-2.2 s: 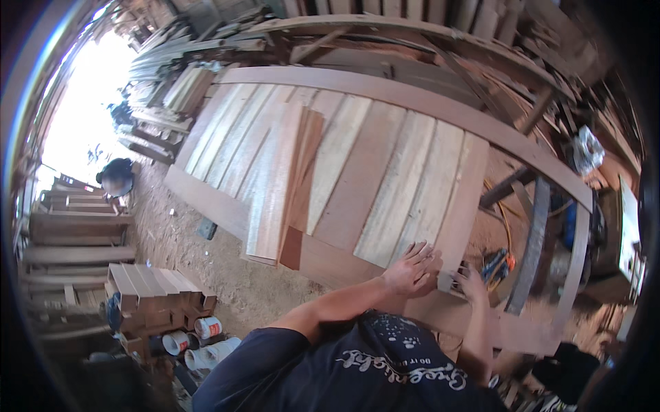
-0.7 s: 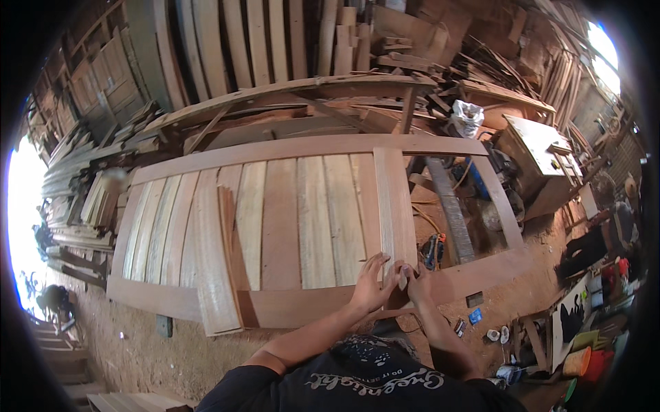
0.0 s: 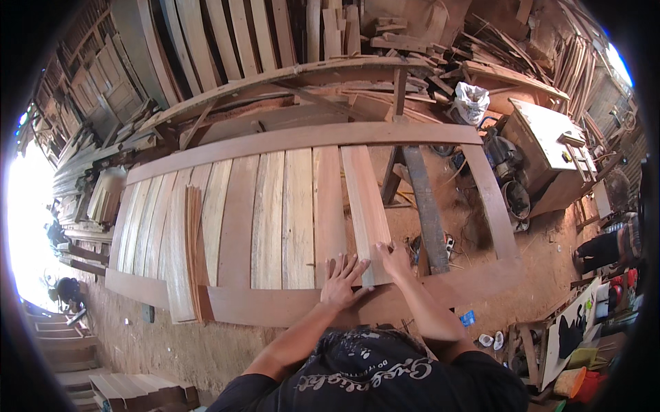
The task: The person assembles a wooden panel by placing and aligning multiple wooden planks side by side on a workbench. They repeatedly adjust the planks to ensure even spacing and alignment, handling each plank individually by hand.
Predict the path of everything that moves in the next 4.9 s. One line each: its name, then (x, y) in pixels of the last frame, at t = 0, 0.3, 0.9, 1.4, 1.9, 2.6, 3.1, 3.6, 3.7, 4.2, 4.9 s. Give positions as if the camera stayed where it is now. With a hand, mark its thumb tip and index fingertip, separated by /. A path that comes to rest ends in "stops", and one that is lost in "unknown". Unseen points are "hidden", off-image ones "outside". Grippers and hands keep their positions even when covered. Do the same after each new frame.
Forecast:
tan-brown wooden plank: hidden hidden hidden hidden hidden hidden (176, 247) (306, 190) (325, 192) (401, 215) (394, 211)
left hand: (372, 289)/(365, 259) (368, 287)/(360, 258) (366, 285)/(358, 264) (350, 290)/(350, 277) (353, 294)/(354, 284) (355, 293)/(355, 277) (198, 281)/(176, 276) (314, 251)/(302, 246) (324, 250)/(314, 244) (387, 279)/(379, 254) (384, 283)/(381, 252)
right hand: (378, 243)/(392, 242) (374, 243)/(386, 241) (375, 247)/(384, 243) (371, 269)/(379, 261) (373, 272)/(378, 263) (382, 264)/(383, 261) (401, 256)/(403, 251) (343, 261)/(350, 254) (355, 256)/(362, 250) (411, 248)/(425, 238) (400, 241)/(414, 233)

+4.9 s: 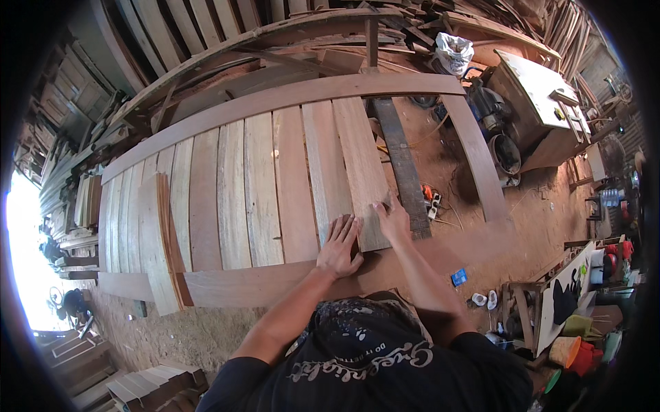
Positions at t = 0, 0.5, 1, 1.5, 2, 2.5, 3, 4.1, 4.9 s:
wide pale wooden plank: (154, 244) (154, 244) (154, 244) (154, 244) (154, 244) (154, 244) (155, 240) (196, 235) (196, 235)
pink and grey two-tone plank: hidden hidden hidden hidden hidden hidden hidden (164, 233) (319, 175)
tan and grey two-tone plank: hidden hidden hidden hidden hidden hidden hidden (175, 240) (301, 174)
left hand: (361, 252)/(355, 218) (367, 249)/(360, 222) (362, 247)/(361, 228) (361, 246)/(361, 228) (364, 243)/(364, 226) (270, 224)/(253, 212) (189, 268)/(166, 269) (183, 268)/(159, 260) (336, 243)/(311, 234)
right hand: (376, 204)/(392, 193) (377, 204)/(389, 194) (378, 210)/(388, 203) (379, 210)/(389, 203) (382, 208)/(388, 202) (404, 203)/(417, 193) (361, 223)/(370, 206) (332, 259)/(340, 247) (328, 260)/(342, 237)

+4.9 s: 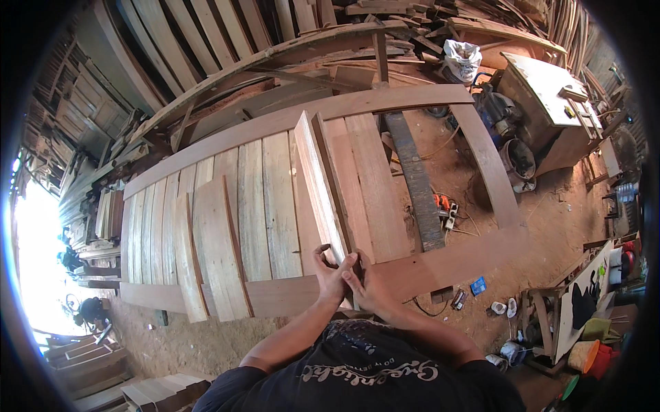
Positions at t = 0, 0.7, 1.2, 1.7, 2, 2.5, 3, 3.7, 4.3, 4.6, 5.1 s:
pink and grey two-tone plank: (334, 191) (363, 187) (409, 188) (406, 179) stops
tan and grey two-tone plank: (318, 191) (342, 184) (351, 207) stops
left hand: (352, 255)/(329, 247) (377, 239)/(347, 231) (406, 243)/(393, 218) (410, 249)/(400, 221) unknown
right hand: (344, 271)/(357, 249) (385, 251)/(386, 243) (427, 225)/(435, 216) (426, 211)/(435, 202) (427, 210)/(437, 202) (427, 211)/(436, 202) (422, 212)/(431, 204) (427, 226)/(433, 212) (429, 238)/(434, 226) (428, 239)/(434, 231) (428, 238)/(441, 239)

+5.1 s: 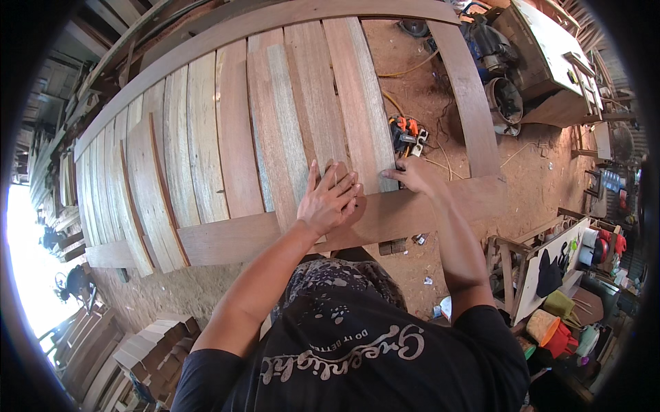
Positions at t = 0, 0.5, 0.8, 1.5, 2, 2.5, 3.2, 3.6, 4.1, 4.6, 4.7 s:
right hand: (381, 174)/(399, 175) (381, 175)/(398, 177) (381, 175)/(399, 178) (385, 171)/(404, 170) (343, 107)/(381, 82) (340, 107)/(377, 81) (341, 104)/(376, 78) stops

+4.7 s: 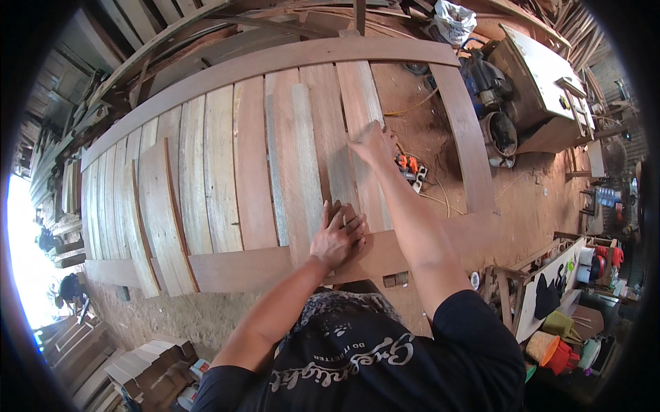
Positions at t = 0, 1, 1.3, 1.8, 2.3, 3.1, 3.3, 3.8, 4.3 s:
tan and grey two-tone plank: (297, 173) (297, 173) (297, 173) (288, 177) (325, 160) (415, 135) (414, 131) (410, 132) (409, 136)
left hand: (362, 239)/(363, 223) (364, 237)/(363, 221) (364, 248)/(367, 224) (244, 241)/(237, 230) (299, 240)/(297, 224) (367, 246)/(362, 217) (367, 245)/(362, 216) (368, 246)/(362, 217) (401, 237)/(399, 208)
right hand: (350, 144)/(378, 120) (340, 172)/(345, 155) (335, 174)/(340, 161) (298, 253)/(329, 221) (337, 243)/(371, 215) (401, 201)/(427, 176) (401, 199)/(428, 173) (397, 199)/(422, 175) (405, 195)/(424, 172)

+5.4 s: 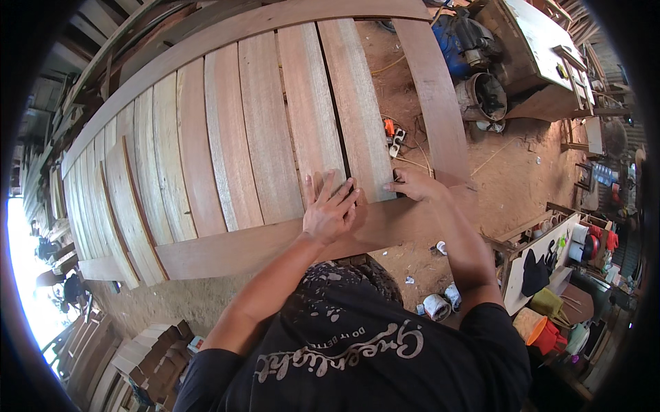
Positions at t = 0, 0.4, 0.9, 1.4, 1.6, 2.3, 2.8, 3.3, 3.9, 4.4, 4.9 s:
light orange-tan wooden plank: (109, 228) (109, 228) (109, 228) (109, 228) (109, 228) (116, 222) (111, 179) (365, 100) (396, 107) (398, 103) (397, 100)
left hand: (352, 206)/(356, 191) (354, 209)/(356, 193) (358, 207)/(359, 191) (356, 200)/(356, 178) (250, 190)/(243, 184) (136, 262)/(132, 272) (145, 247)/(153, 249) (352, 216)/(343, 192) (383, 213)/(376, 176) unknown
right hand: (383, 188)/(385, 173) (384, 192)/(383, 184) (388, 188)/(382, 176) (401, 174)/(397, 169) (409, 151)/(412, 143) (348, 168)/(356, 158) (235, 232)/(244, 214) (388, 169)/(400, 160) (417, 147)/(428, 138) (420, 142)/(431, 134) (419, 141)/(429, 135)

